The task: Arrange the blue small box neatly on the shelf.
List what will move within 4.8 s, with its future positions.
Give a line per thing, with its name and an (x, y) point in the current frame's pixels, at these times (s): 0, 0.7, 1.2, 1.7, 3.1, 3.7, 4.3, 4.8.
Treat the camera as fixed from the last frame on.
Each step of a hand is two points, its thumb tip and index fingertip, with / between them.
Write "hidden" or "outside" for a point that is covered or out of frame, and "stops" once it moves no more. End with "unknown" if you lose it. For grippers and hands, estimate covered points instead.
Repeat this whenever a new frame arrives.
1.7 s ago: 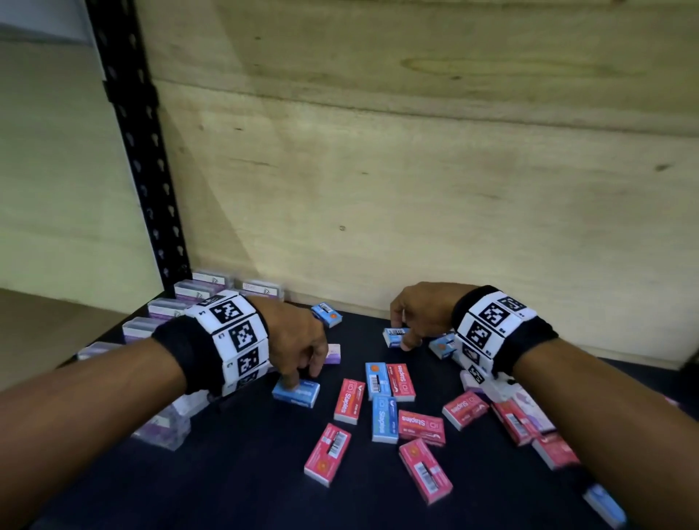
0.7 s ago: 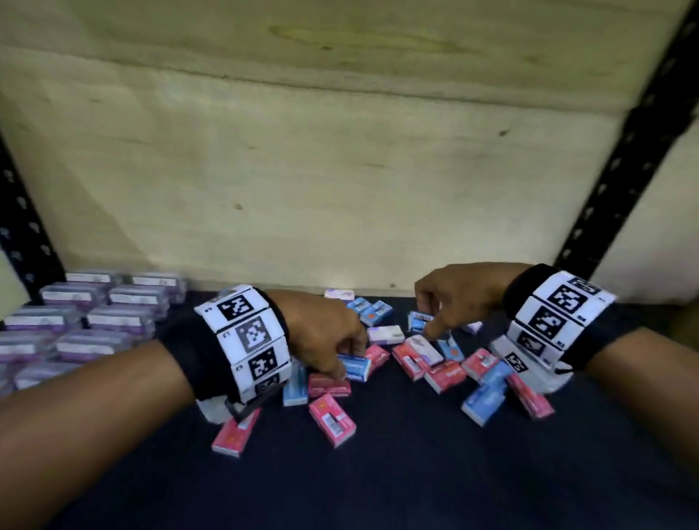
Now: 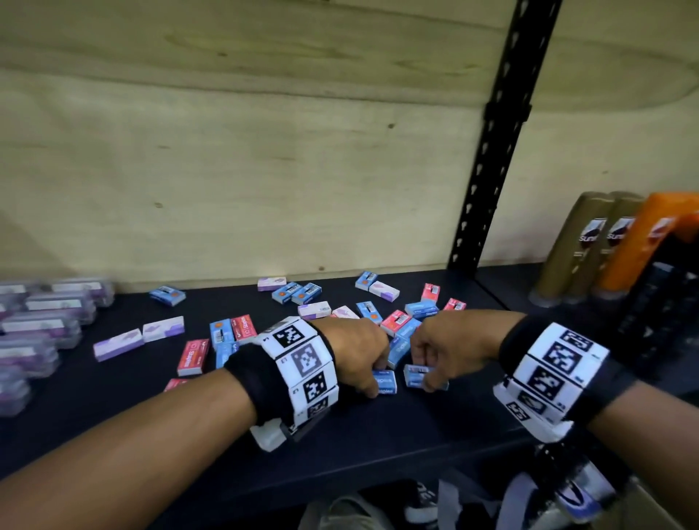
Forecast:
small blue staples box: (222, 332) (222, 332) (222, 332) (222, 332) (206, 326) (240, 319) (344, 367) (343, 369)
small blue staples box: (226, 354) (226, 354) (226, 354) (226, 354) (226, 354) (297, 325) (436, 356) (425, 366)
left hand: (380, 391)/(381, 368) (389, 397)/(383, 373) (256, 337)/(252, 332) (204, 331)/(202, 320) (199, 339)/(199, 316) (231, 336)/(234, 310) (345, 386)/(324, 361) (330, 372)/(317, 345)
right hand: (421, 390)/(422, 370) (421, 395)/(415, 377) (350, 328)/(343, 312) (223, 369)/(227, 337) (238, 374)/(224, 337) (306, 344)/(299, 309) (431, 377)/(450, 351) (411, 363)/(429, 341)

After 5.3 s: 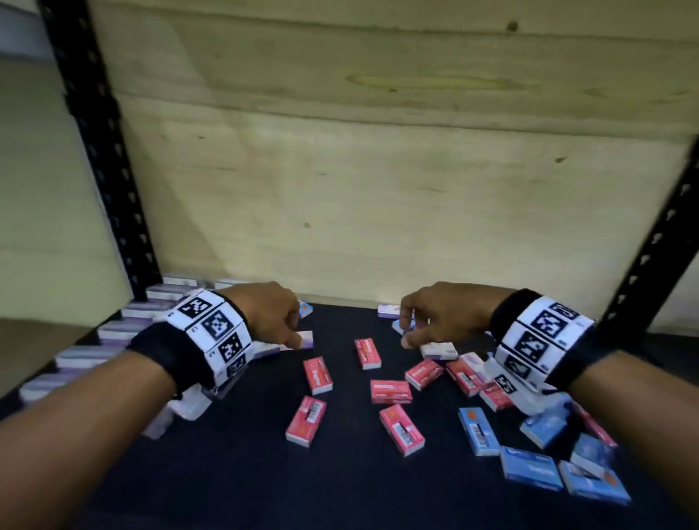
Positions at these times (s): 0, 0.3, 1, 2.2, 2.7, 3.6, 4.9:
small blue staples box: (402, 326) hidden hidden hidden hidden (404, 324) (661, 410)
small white and purple box: (265, 349) (265, 349) (266, 345) (486, 333) (475, 340) stops
small white and purple box: (303, 340) (303, 340) (302, 336) (517, 346) (524, 354) hidden hidden
left hand: (305, 345)/(287, 334) (261, 344)/(247, 327) (265, 348)/(254, 336) (482, 344)/(465, 321) (457, 336)/(435, 325) (290, 299)/(307, 299) (551, 348)/(543, 333)
right hand: (399, 346)/(405, 330) (332, 329)/(335, 314) (314, 343)/(320, 327) (527, 359)/(544, 351) (510, 351)/(531, 342) (403, 335)/(398, 316) (674, 431)/(694, 417)

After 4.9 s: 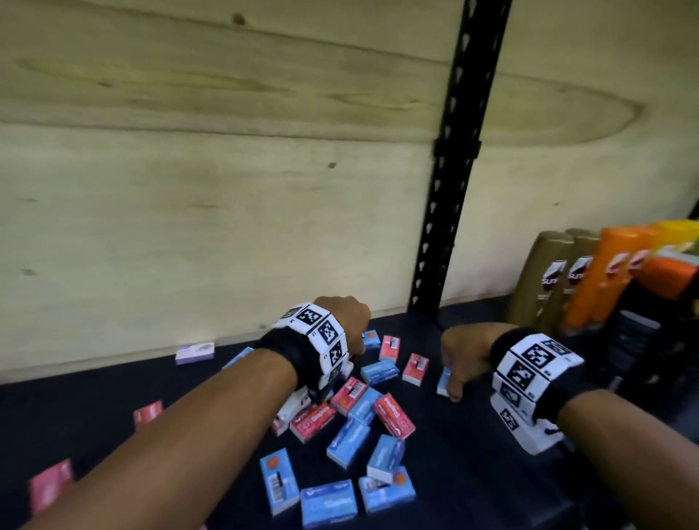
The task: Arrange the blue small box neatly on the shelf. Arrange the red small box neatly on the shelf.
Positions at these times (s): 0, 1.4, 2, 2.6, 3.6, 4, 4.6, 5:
small blue staples box: (444, 382) (427, 366) hidden hidden (431, 370) stops
small blue staples box: (379, 372) (379, 372) (376, 372) (422, 366) (480, 402) hidden hidden hidden
small blue staples box: (318, 385) (318, 385) (318, 385) (318, 381) (447, 452) (442, 452) hidden hidden
left hand: (362, 349)/(356, 335) (360, 333)/(360, 312) (287, 360)/(303, 352) (309, 384)/(329, 371) (445, 467)/(435, 432) (296, 394)/(297, 368) (39, 497)/(51, 457) (35, 515)/(83, 450)
right hand: (453, 400)/(464, 381) (419, 387)/(424, 349) (386, 383)/(372, 362) (433, 378)/(428, 360) (481, 412)/(476, 388) (395, 390)/(381, 370) (165, 435)/(164, 403) (149, 450)/(114, 419)

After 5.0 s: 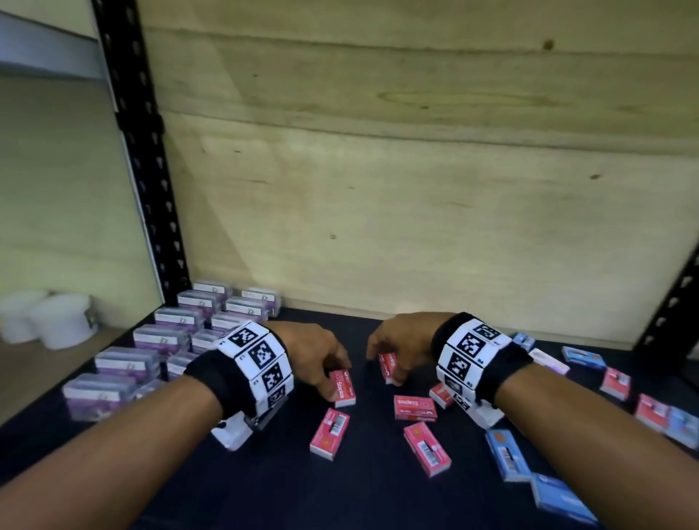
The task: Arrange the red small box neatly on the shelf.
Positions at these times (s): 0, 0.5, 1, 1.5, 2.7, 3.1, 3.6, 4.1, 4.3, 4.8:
small red staples box: (342, 387) (346, 383) (341, 360) (343, 316) stops
small red staples box: (389, 367) (406, 367) (388, 346) (374, 319) stops
small red staples box: (330, 433) (330, 433) (330, 433) (330, 433) (330, 433) (330, 433) (328, 438) (341, 404) (324, 391) (325, 389)
small red staples box: (415, 409) (415, 409) (415, 409) (415, 409) (415, 409) (415, 409) (415, 409) (410, 404) (398, 389) (377, 382)
left hand: (339, 395)/(354, 366) (333, 395)/(339, 372) (328, 368)/(326, 351) (333, 318)/(332, 305) (332, 315)/(329, 297) (334, 324)/(327, 295) (352, 425)/(317, 410) (338, 418)/(337, 392) (326, 385)/(329, 384) (319, 393)/(320, 385)
right hand: (397, 384)/(368, 353) (414, 362)/(408, 362) (404, 337)/(395, 341) (389, 313)/(387, 312) (381, 322)/(387, 307) (402, 338)/(402, 324) (404, 411)/(398, 392) (403, 409)/(396, 391) (396, 396)/(392, 382) (385, 390)/(386, 380)

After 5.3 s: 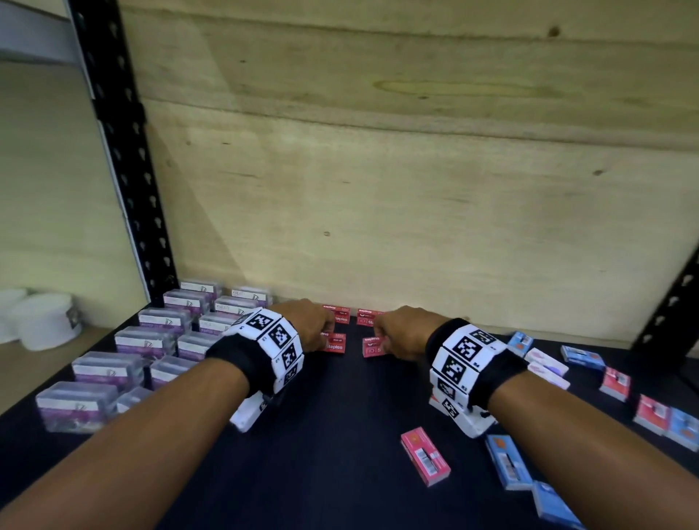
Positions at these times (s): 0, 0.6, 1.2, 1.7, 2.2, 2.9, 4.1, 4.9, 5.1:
small red staples box: (333, 343) (337, 327) stops
small red staples box: (374, 346) (367, 329) stops
small red staples box: (425, 456) (425, 456) (425, 456) (425, 456) (425, 456) (371, 423) (322, 360) (330, 346) (328, 341)
small red staples box: (444, 397) (444, 397) (444, 397) (444, 397) (445, 394) (435, 391) (373, 360) (377, 353) (373, 349)
left hand: (326, 343)/(328, 331) (327, 323)/(333, 314) (331, 321)/(336, 310) (327, 331)/(319, 308) (404, 441)/(430, 429) (365, 424)/(370, 420) (321, 352)/(318, 353) (319, 342)/(321, 333) (315, 336)/(318, 327)
right hand: (386, 342)/(383, 339) (384, 325)/(381, 318) (386, 329)/(382, 322) (384, 345)/(380, 325) (459, 400)/(430, 381) (444, 405)/(434, 391) (382, 372)/(384, 359) (392, 356)/(391, 351) (388, 349)/(388, 347)

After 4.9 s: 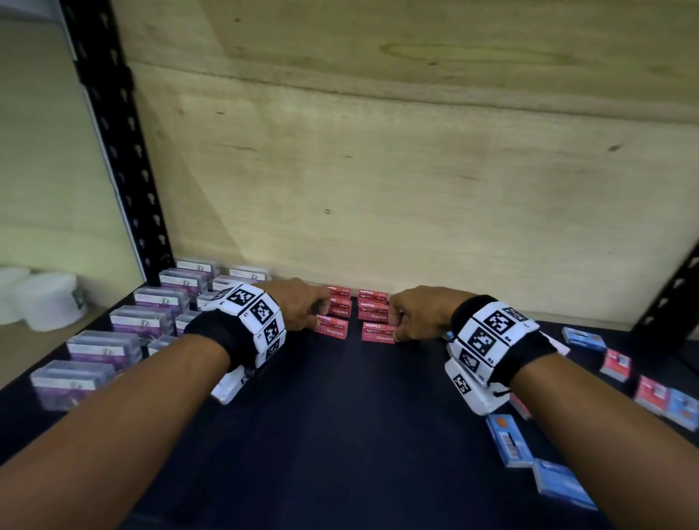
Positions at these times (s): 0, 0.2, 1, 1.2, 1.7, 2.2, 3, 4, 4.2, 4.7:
small red staples box: (490, 382) (490, 382) (490, 382) (490, 382) (490, 382) (490, 382) (478, 386) (326, 344) stops
small red staples box: (522, 400) (522, 400) (522, 400) (522, 400) (522, 400) (522, 400) (539, 401) (382, 349) (383, 349) (375, 348)
left hand: (320, 323)/(321, 313) (315, 317)/(319, 307) (321, 314)/(322, 301) (320, 316)/(322, 301) (343, 306)/(334, 289) (481, 377)/(504, 361) (466, 390)/(490, 376) (322, 337)/(320, 335) (316, 347)/(315, 331) (315, 332)/(309, 331)
right hand: (393, 337)/(392, 332) (390, 329)/(389, 328) (392, 322)/(393, 323) (393, 326)/(394, 323) (445, 319)/(440, 311) (560, 403)/(546, 383) (560, 423)/(554, 391) (392, 362)/(398, 345) (401, 365)/(402, 349) (396, 356)/(396, 345)

